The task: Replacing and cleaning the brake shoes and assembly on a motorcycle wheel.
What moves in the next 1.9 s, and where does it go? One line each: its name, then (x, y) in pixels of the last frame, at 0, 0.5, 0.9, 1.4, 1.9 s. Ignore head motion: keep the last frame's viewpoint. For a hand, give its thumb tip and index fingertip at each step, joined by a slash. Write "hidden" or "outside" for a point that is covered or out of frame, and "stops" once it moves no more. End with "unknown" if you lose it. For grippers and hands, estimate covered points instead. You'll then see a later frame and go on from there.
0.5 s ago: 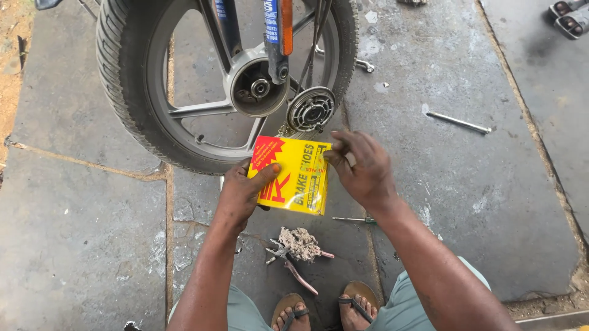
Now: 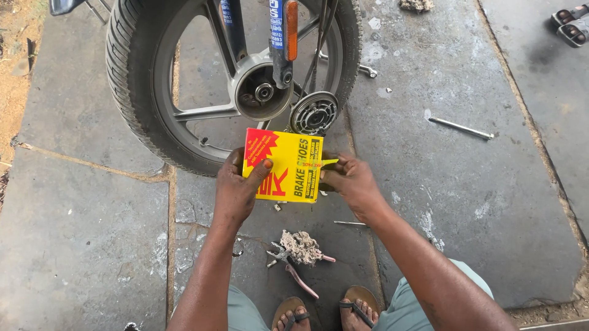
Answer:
yellow brake shoes box: (283, 165) (274, 179) (266, 195) (250, 179) (254, 189)
left hand: (270, 165)/(259, 151) (287, 238)/(269, 164) (288, 240)/(270, 175) (247, 223)/(224, 160) (248, 232)/(252, 188)
right hand: (320, 173)/(317, 155) (312, 190)/(301, 186) (316, 185)/(291, 185) (303, 195)/(281, 183) (305, 199)/(291, 173)

